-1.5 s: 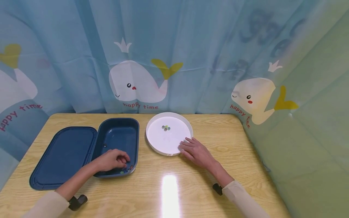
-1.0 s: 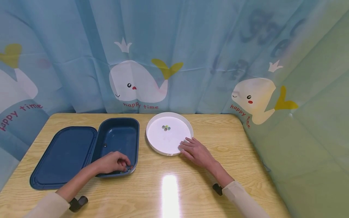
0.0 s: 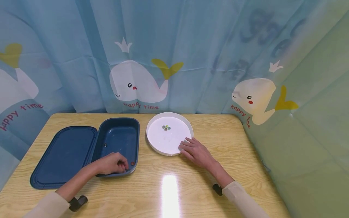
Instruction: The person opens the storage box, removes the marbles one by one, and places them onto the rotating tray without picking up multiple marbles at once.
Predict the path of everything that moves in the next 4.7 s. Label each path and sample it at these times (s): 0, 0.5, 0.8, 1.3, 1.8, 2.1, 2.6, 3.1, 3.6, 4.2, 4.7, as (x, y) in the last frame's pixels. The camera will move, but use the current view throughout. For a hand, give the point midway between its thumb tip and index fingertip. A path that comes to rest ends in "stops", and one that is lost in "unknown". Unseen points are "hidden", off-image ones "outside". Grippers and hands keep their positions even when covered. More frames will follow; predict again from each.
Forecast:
blue glass marble: hidden hidden (128, 158) (135, 144) (147, 135) (153, 132) (161, 130) (162, 127) (163, 131) (164, 131) hidden
left hand: (125, 172) (127, 166) (128, 159) (135, 144) (146, 136) (152, 133) (160, 130) (161, 127) (161, 132) stops

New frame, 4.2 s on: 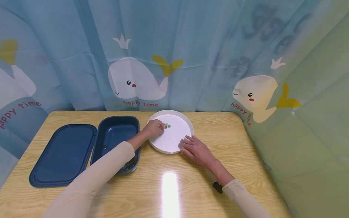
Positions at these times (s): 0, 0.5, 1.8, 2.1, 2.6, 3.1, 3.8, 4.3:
blue glass marble: (164, 130) hidden (156, 134) stops
red glass marble: (131, 165) (131, 165) (131, 165) hidden hidden hidden (133, 147) (147, 132)
left hand: (162, 132) (162, 130) (135, 150) (134, 161) (133, 166) (133, 167) (133, 148) (146, 133)

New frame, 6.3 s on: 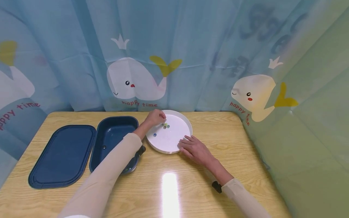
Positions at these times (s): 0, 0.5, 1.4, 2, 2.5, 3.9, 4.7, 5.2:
left hand: (165, 120) (165, 121) (164, 122) (164, 122) (164, 119) (133, 140) (133, 162) (132, 167)

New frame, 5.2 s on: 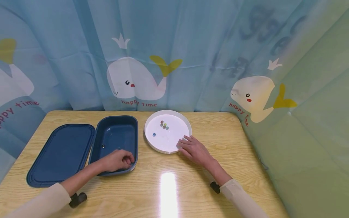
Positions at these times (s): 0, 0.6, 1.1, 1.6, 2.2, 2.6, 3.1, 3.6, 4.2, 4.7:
green glass marble: hidden hidden hidden hidden (134, 137) (143, 131) (155, 126) (162, 124) (164, 126) hidden
left hand: (131, 167) (130, 169) (131, 167) (130, 160) (133, 139) (142, 132) (154, 127) (160, 124) (162, 126) (161, 128)

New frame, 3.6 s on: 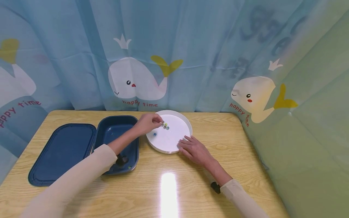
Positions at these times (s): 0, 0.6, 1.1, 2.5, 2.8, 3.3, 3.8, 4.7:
left hand: (161, 124) (163, 126) (162, 128) (165, 128) stops

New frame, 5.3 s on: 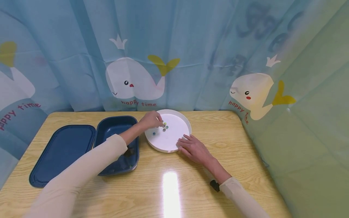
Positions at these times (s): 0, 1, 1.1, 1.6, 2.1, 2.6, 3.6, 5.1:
pale green glass marble: (131, 167) (131, 167) (131, 167) (131, 167) hidden hidden (134, 146) (172, 124)
left hand: (161, 124) (130, 142) (128, 146) (129, 163) (131, 167) (130, 168) (134, 146) (172, 124)

